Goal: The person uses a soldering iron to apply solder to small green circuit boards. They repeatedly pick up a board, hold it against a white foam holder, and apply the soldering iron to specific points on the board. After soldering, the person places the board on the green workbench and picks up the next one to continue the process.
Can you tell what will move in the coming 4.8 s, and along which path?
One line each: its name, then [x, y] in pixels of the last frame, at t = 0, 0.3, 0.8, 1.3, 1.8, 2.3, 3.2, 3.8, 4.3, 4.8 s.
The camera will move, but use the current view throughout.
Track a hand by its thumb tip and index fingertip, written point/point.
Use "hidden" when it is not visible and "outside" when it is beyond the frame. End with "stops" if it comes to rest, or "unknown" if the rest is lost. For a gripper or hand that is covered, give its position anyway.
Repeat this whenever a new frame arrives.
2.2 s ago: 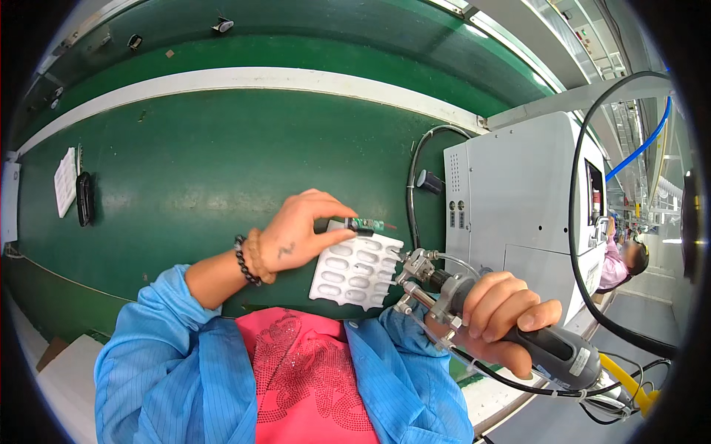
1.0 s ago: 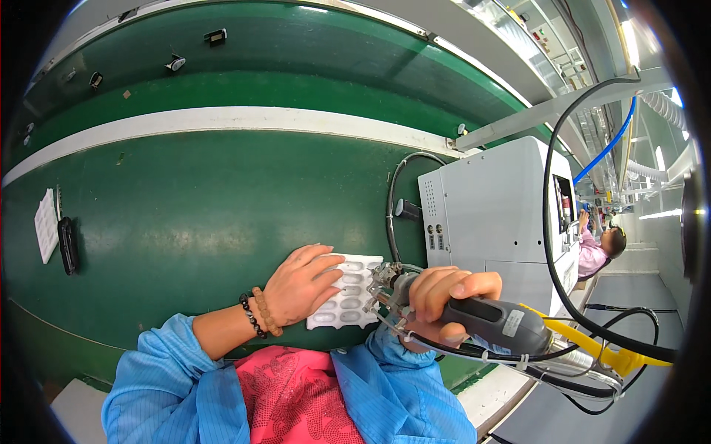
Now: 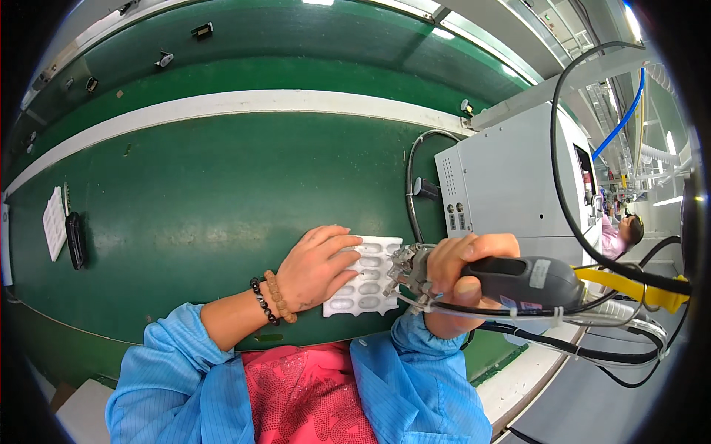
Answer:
gray handheld soldering tool: [494, 277] [520, 304] [504, 301] stops
right hand: [464, 289]/[475, 248] [513, 344]/[510, 295] [489, 351]/[490, 301] [482, 350]/[483, 299] unknown

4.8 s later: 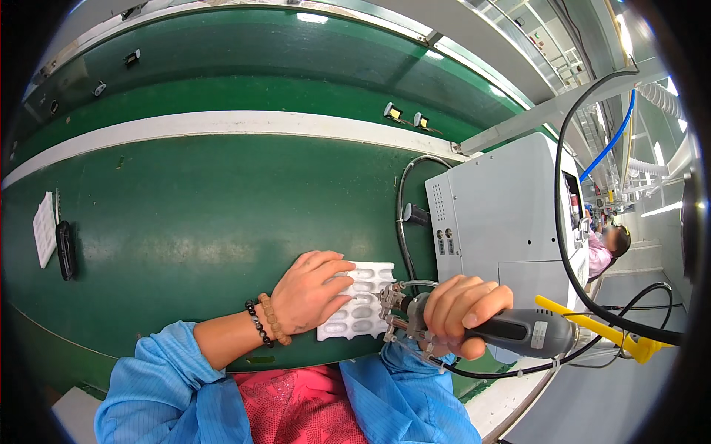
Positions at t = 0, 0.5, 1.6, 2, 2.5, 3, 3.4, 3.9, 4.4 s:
gray handheld soldering tool: [489, 322] [496, 328] [509, 319] [509, 315] [485, 294] [487, 297] [484, 298] [486, 303] [487, 305]
small green circuit board module: [393, 112] [393, 112] [371, 248] [366, 264] [355, 263] [360, 262] [359, 261] [362, 260] [365, 258]
left hand: [344, 299]/[351, 282] [349, 189]/[355, 171] [345, 265]/[348, 248] [343, 277]/[346, 260] [347, 281]/[349, 262] [350, 281]/[354, 263] [350, 279]/[352, 262] [350, 277]/[351, 266] [351, 279]/[354, 261]
right hand: [473, 363]/[472, 322] [480, 369]/[477, 329] [500, 370]/[496, 325] [499, 371]/[500, 317] [479, 358]/[479, 291] [490, 361]/[490, 295] [487, 360]/[490, 297] [504, 374]/[496, 300] [509, 375]/[500, 300]

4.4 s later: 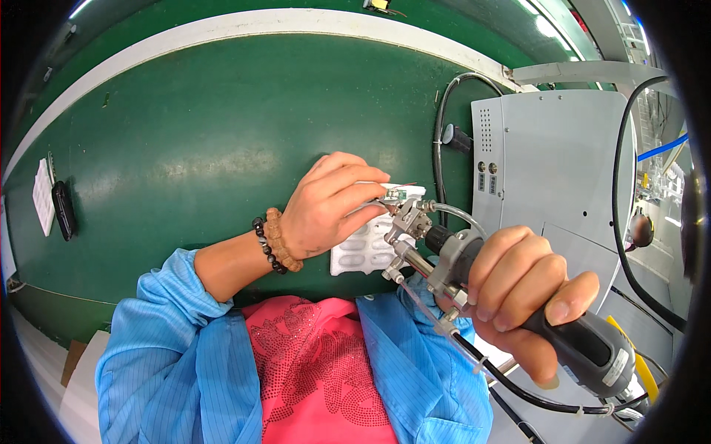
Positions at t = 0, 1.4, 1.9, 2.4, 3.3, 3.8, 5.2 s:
gray handheld soldering tool: [541, 307] [525, 274] [566, 342] [565, 327] [562, 327] [536, 287] [572, 340]
small green circuit board module: [394, 195] [376, 202] [388, 185] outside stops
small green circuit board module: [378, 3] [378, 3] [378, 3] outside [400, 204] [383, 199] [396, 193]
left hand: [373, 210]/[380, 189] [371, 213]/[377, 190] [362, 196]/[363, 169] [296, 1]/outside [365, 208]/[377, 188] [368, 215]/[376, 192] [366, 202]/[374, 178]
right hand: [534, 400]/[560, 314] [525, 350]/[543, 258] [561, 401]/[582, 344] [547, 384]/[569, 326] [544, 397]/[575, 328] [522, 386]/[552, 282] [561, 405]/[589, 350]

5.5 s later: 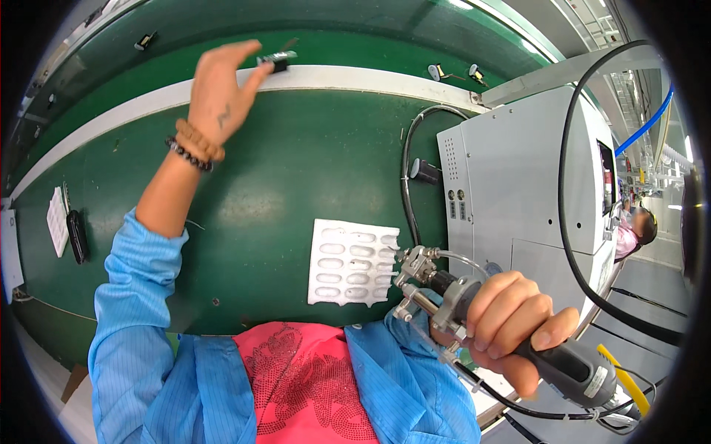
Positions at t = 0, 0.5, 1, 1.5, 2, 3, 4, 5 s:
gray handheld soldering tool: [530, 340] [525, 315] [523, 323] [509, 338] [483, 318] [434, 279] [514, 342] [519, 326]
white foam holder: [353, 263] [353, 263] [353, 263] [353, 263] [344, 270] [336, 269] [346, 265] [346, 265]
small green circuit board module: [278, 61] [199, 32] stops
small green circuit board module: [437, 73] [410, 78] [381, 85] [356, 239] [352, 243] [341, 237] [265, 63] [150, 73]
small green circuit board module: [477, 73] [477, 73] [477, 73] [477, 73] [477, 73] [477, 73] [477, 73] [375, 130]
left hand: [263, 64]/[255, 46] [410, 75]/[426, 73] [383, 87]/[390, 81] [336, 243]/[353, 215] [339, 251]/[347, 233] [339, 250]/[344, 233] [252, 81]/[246, 63] [362, 136]/[370, 123]
right hand: [515, 402]/[538, 343] [516, 383]/[535, 325] [511, 392]/[533, 329] [507, 407]/[529, 349] [482, 399]/[498, 317] [426, 363]/[445, 271] [504, 408]/[524, 348] [509, 393]/[526, 332]

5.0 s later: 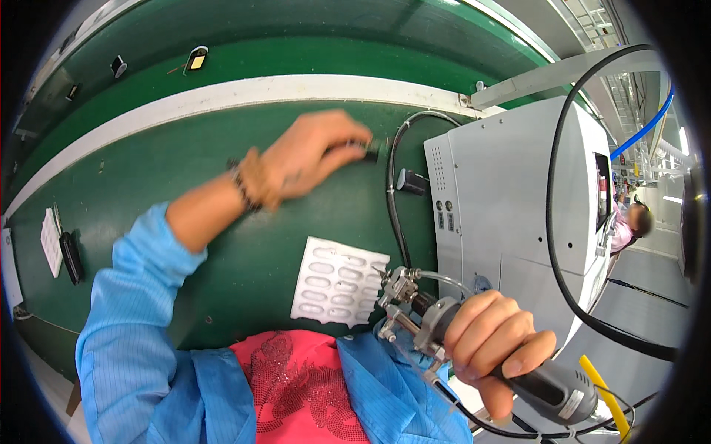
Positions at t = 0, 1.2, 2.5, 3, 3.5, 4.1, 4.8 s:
gray handheld soldering tool: [505, 361] [484, 356] [486, 372] [497, 377] [504, 357] [512, 353] [485, 373]
small green circuit board module: [367, 150] [351, 263] [336, 263] [293, 219] [215, 51] stops
small green circuit board module: [480, 87] [480, 87] [480, 87] [480, 87] [480, 87] [442, 77] [333, 278]
left hand: [355, 150]/[363, 137] [338, 269]/[345, 249] [335, 268]/[341, 248] [296, 210]/[294, 186] [373, 63]/[380, 43] [432, 83]/[433, 74] [325, 272]/[332, 249]
right hand: [491, 422]/[511, 368] [476, 425]/[495, 365] [486, 439]/[510, 389] [490, 439]/[513, 391] [495, 411]/[508, 371] [498, 396]/[514, 365] [477, 440]/[496, 386]

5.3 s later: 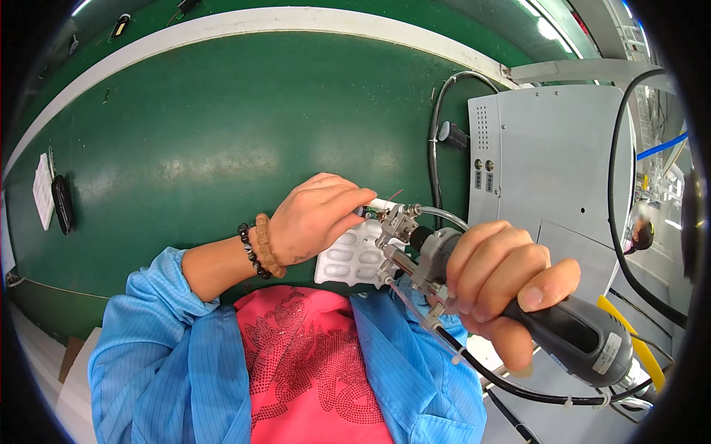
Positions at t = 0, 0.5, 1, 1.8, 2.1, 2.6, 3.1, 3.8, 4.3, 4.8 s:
gray handheld soldering tool: [528, 302] [507, 291] [557, 349] [541, 324] [534, 323] [523, 313] [514, 313] [513, 323] [515, 320] [515, 317]
small green circuit board module: [372, 213] [365, 210] [391, 178] outside stops
left hand: [357, 222]/[371, 195] [359, 222]/[369, 198] [363, 177]/[366, 152] [360, 271]/[365, 252] [358, 264]/[356, 255] stops
right hand: [501, 385]/[527, 299] [476, 372]/[505, 298] [548, 409]/[569, 360] [513, 377]/[535, 314] [499, 372]/[528, 308] [481, 364]/[516, 295] [467, 360]/[500, 290] [461, 357]/[495, 302] [466, 353]/[507, 293] [462, 349]/[505, 291]

